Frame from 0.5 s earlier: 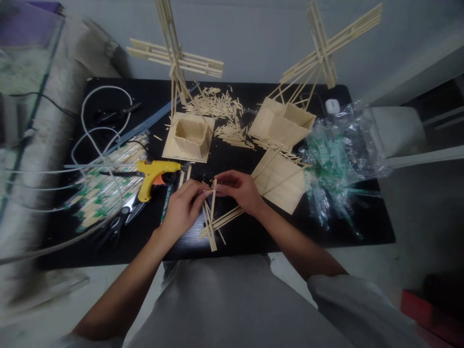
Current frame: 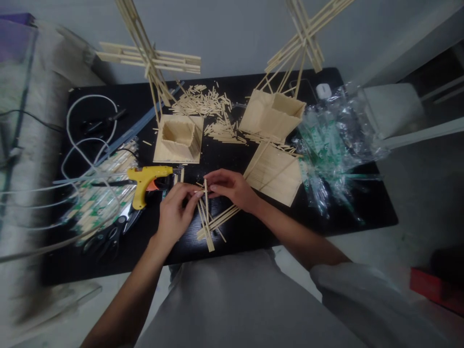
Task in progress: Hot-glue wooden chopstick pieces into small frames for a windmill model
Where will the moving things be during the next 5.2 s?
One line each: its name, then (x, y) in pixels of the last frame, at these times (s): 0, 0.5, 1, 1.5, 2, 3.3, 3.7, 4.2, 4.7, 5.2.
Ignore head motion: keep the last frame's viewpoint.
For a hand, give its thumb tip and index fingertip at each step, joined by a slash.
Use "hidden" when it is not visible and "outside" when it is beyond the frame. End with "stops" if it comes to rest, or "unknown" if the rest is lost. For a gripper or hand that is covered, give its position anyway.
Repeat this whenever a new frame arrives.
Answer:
narrow glued chopstick frame: (207, 200) (204, 202) (204, 201) (204, 201) (204, 201) (204, 200) (208, 193) (215, 188) (211, 192) (187, 206)
left hand: (200, 193)/(201, 192) (197, 193)/(200, 194) (195, 193)/(201, 192) (195, 192)/(199, 193) (196, 193)/(199, 192) (195, 191)/(189, 188) (203, 200)/(196, 204) (200, 199)/(203, 205) (205, 212)/(205, 218) (185, 218)/(186, 225)
right hand: (207, 189)/(205, 179) (202, 202)/(203, 189) (202, 201)/(205, 192) (201, 201)/(205, 192) (201, 201)/(205, 193) (202, 200)/(206, 191) (206, 192)/(212, 184) (216, 181)/(216, 175) (207, 186)/(209, 183) (222, 182)/(218, 179)

